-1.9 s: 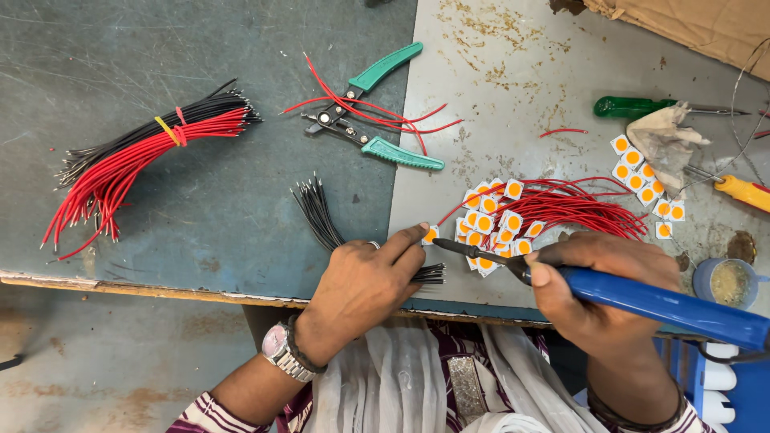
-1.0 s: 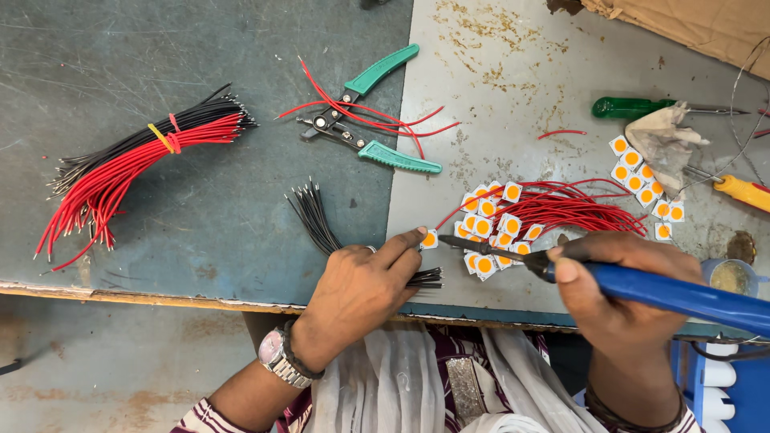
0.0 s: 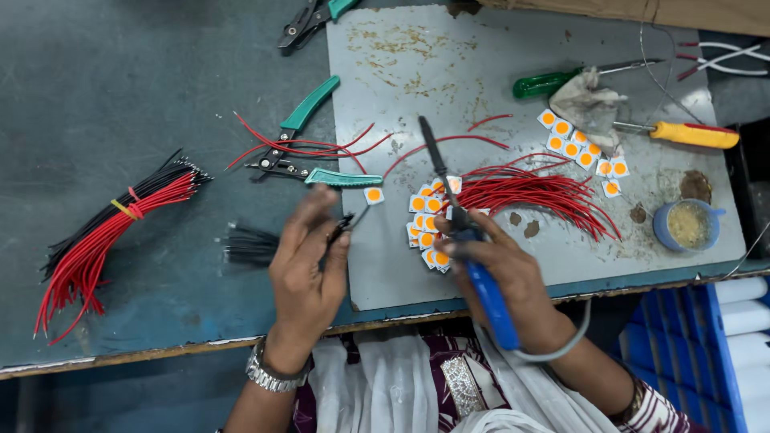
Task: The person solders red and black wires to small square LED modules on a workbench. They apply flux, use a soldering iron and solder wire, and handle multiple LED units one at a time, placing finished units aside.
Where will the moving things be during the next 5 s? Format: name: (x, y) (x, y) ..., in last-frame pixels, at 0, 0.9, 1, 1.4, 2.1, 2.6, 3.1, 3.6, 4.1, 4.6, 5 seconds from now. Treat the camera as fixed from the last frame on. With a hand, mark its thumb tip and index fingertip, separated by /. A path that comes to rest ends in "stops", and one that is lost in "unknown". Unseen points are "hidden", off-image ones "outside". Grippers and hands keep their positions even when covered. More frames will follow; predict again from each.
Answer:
blue soldering iron: (472, 250) (452, 257) (443, 257) (435, 263) (577, 273) (529, 281) (503, 300) (537, 275) (546, 199) (418, 191) (343, 177)
small bunch of black wires: (277, 249) (308, 270) (306, 269) (312, 272) (312, 272) (310, 273) (312, 273) (311, 273) (297, 276) (230, 260) (218, 257)
square LED module with red lead: hidden (409, 251) (409, 251) (404, 256) (406, 258) (406, 257) (406, 258) (405, 259) (390, 258) (287, 210) (260, 178)
left hand: (348, 236)/(342, 227) (373, 291)/(376, 278) (372, 292)/(374, 278) (388, 303)/(377, 284) (392, 301)/(380, 285) (392, 300)/(381, 283) (394, 301)/(383, 281) (393, 299)/(383, 282) (374, 295)/(363, 284) (290, 245)/(275, 240) (291, 223)/(270, 214)
right hand: (457, 260)/(449, 247) (442, 274)/(432, 266) (441, 275)/(428, 264) (437, 283)/(422, 272) (557, 265)/(549, 250) (479, 275)/(484, 272) (465, 294)/(468, 286) (491, 267)/(494, 266) (518, 217)/(524, 176) (413, 229)/(400, 199) (370, 208)/(335, 188)

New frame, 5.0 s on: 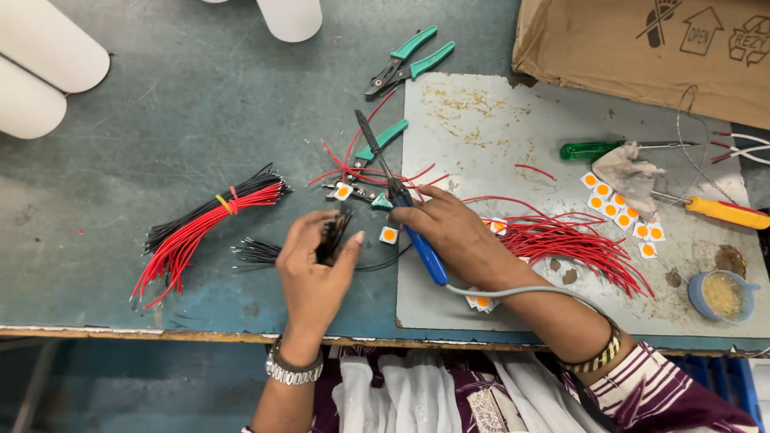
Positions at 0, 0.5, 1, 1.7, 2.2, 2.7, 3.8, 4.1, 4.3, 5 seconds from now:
blue soldering iron: (403, 203) (410, 210) (424, 198) (450, 254) (448, 251) (471, 252) (540, 326) (528, 332) (522, 329) (540, 323)
small bunch of black wires: (289, 255) (297, 260) (303, 259) (333, 291) stops
square LED module with red lead: (343, 191) (361, 199) stops
square LED module with red lead: (389, 235) (389, 235) (389, 235) (419, 291) stops
left hand: (355, 235)/(338, 226) (361, 236)/(356, 235) (364, 234)/(361, 223) (395, 320)/(394, 305) (402, 332)/(395, 317) (401, 330)/(398, 313) (404, 330)/(395, 315) (406, 330)/(396, 315) stops
right hand: (422, 235)/(396, 211) (429, 230)/(402, 217) (442, 223)/(418, 209) (471, 287)/(443, 263) (471, 286)/(443, 261) (479, 285)/(458, 254) (498, 320)/(505, 314) (491, 325)/(492, 319) (488, 325)/(489, 318) (496, 319)/(503, 314)

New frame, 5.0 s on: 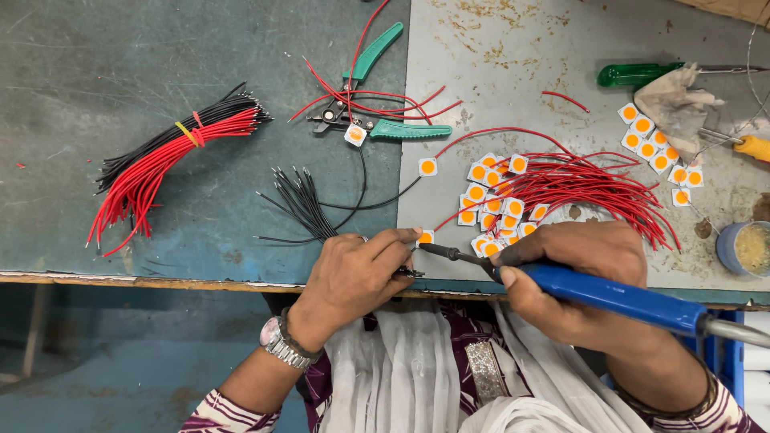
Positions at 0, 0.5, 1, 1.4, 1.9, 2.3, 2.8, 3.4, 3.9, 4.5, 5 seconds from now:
blue soldering iron: (553, 279) (572, 278) (566, 276) (570, 205) (487, 211) (501, 211) (609, 221) (616, 272) (594, 264) (612, 258) (628, 170)
small bunch of black wires: (331, 236) (332, 237) (332, 238) (323, 220) (345, 209) (354, 231) (359, 232) (363, 234) (362, 233) (363, 231) (330, 224)
square LED module with red lead: (425, 238) (424, 238) (424, 238) (429, 199) (423, 139) (427, 150) stops
square LED module with red lead: hidden hidden hidden (466, 215) (466, 215) (463, 219) (454, 225) (455, 226) (454, 227) (455, 225) (418, 213)
left hand: (408, 277)/(396, 262) (410, 274)/(398, 260) (410, 274)/(398, 261) (408, 231)/(394, 214) (415, 216)/(410, 204) (433, 251)/(430, 236) (431, 263)/(427, 247) (435, 267)/(430, 249) (436, 266)/(430, 245) (438, 266)/(431, 246) (405, 230)/(396, 224)
right hand: (504, 273)/(512, 267) (524, 265)/(527, 256) (523, 265)/(526, 257) (540, 222)/(544, 190) (482, 243)/(474, 222) (486, 241)/(488, 216) (610, 254)/(617, 209) (572, 260)/(572, 250) (550, 258)/(548, 251) (563, 244)/(562, 239) (596, 205)/(608, 179)

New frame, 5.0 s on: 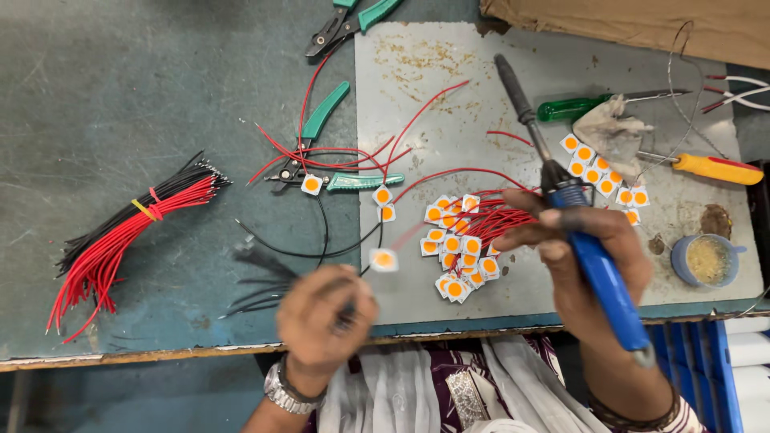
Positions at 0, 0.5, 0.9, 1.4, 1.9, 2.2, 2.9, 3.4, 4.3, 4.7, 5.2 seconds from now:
blue soldering iron: (570, 209) (441, 246) (448, 244) (448, 244) (573, 281) (556, 296) (533, 299) (545, 289) (498, 211) (468, 218) (452, 268)
small bunch of black wires: (291, 284) (295, 278) (322, 283) (318, 281) (320, 280) (323, 277) (325, 277) (324, 275) (322, 275) (296, 276) (309, 293)
square LED module with red lead: (384, 260) (384, 202) (373, 241) stops
square LED module with red lead: (430, 247) (417, 256) (416, 259) (417, 260) (416, 259) (417, 257) (418, 255) (418, 254) (417, 255) (406, 236) (417, 250)
left hand: (370, 281)/(358, 277) (365, 248)/(362, 234) (395, 292)/(400, 270) (400, 296)/(391, 285) (403, 297)/(394, 280) (404, 297)/(394, 281) (405, 294)/(395, 278) (408, 293)/(398, 275) (407, 292)/(396, 277) (383, 257)/(371, 238) (390, 293)/(392, 274)
right hand: (545, 246)/(553, 218) (446, 280)/(426, 255) (444, 279)/(433, 256) (443, 284)/(436, 256) (553, 278)/(551, 254) (521, 286)/(521, 273) (493, 288)/(492, 280) (500, 280)/(503, 274) (473, 238)/(470, 212) (436, 242)/(446, 225) (428, 295)/(434, 277)

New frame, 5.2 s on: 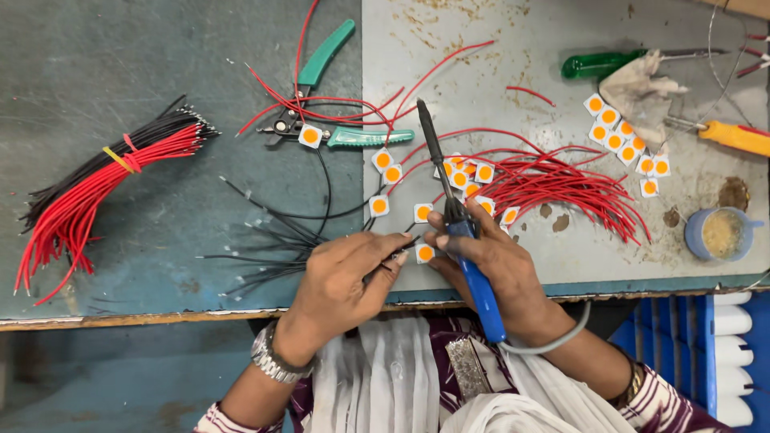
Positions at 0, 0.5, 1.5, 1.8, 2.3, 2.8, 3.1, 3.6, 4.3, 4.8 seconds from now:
blue soldering iron: (461, 233) (457, 236) (623, 294) (590, 297) (571, 308) (585, 307) (569, 303) (578, 301) (607, 291) (519, 238)
small bunch of black wires: (310, 255) (323, 268) (328, 266) (328, 266) (329, 265) (329, 264) (329, 264) (330, 263) (330, 262) (321, 269)
left hand: (396, 258)/(399, 238) (401, 300)/(397, 276) (409, 292)/(403, 276) (408, 293)/(402, 276) (412, 295)/(405, 274) (415, 295)/(407, 273) (415, 296)/(408, 271) (416, 292)/(409, 270) (416, 292)/(409, 270) (406, 286)/(402, 261)
right hand: (433, 261)/(443, 242) (431, 262)/(442, 245) (637, 295)/(624, 274) (557, 288)/(561, 277) (519, 298)/(526, 294) (534, 295)/(540, 289) (521, 291)/(525, 285) (530, 288)/(534, 284) (561, 284)/(568, 275) (493, 268)/(500, 242)

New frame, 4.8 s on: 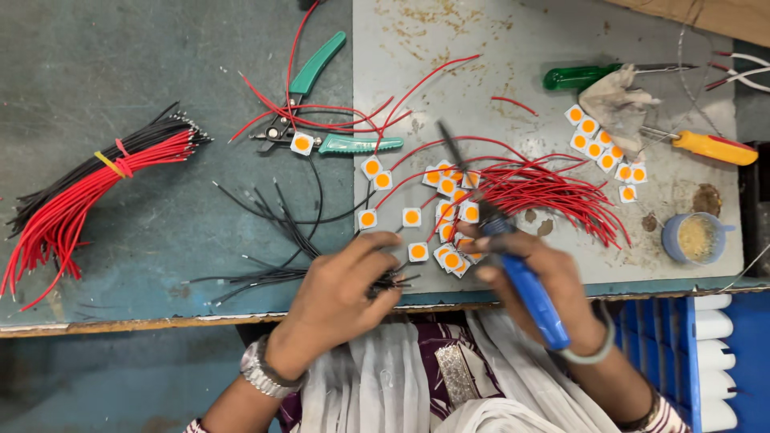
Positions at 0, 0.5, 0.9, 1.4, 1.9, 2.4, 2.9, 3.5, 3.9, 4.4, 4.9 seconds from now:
blue soldering iron: (503, 241) (448, 234) (453, 228) (447, 232) (450, 241) (447, 234) (450, 242) (498, 252) (589, 296) (557, 297) (538, 322)
small bunch of black wires: (310, 272) (293, 257) (308, 274) (294, 272) (291, 275) (295, 274) (303, 277) (306, 278) stops
square LED module with red lead: (417, 251) (413, 217) (416, 225) (416, 225) hidden hidden hidden hidden hidden hidden hidden
square LED module with red lead: hidden (423, 252) (429, 248) (419, 256) (418, 261) (406, 258) (410, 261) stops
left hand: (394, 288)/(391, 264) (381, 239)/(384, 226) (392, 263)/(397, 246) (380, 255)/(383, 244) (386, 278)/(384, 267) (387, 291)/(380, 284) (391, 301)/(381, 291) (392, 295)/(385, 285) (397, 297)/(390, 282) (396, 296)/(388, 284) (398, 308)/(391, 283)
right hand: (479, 270)/(485, 244) (420, 266)/(438, 245) (422, 263)/(440, 238) (413, 270)/(435, 245) (418, 277)/(436, 251) (416, 265)/(431, 245) (420, 272)/(434, 254) (487, 281)/(500, 238) (596, 289)/(604, 278) (513, 281)/(520, 275) (488, 303)/(497, 297)

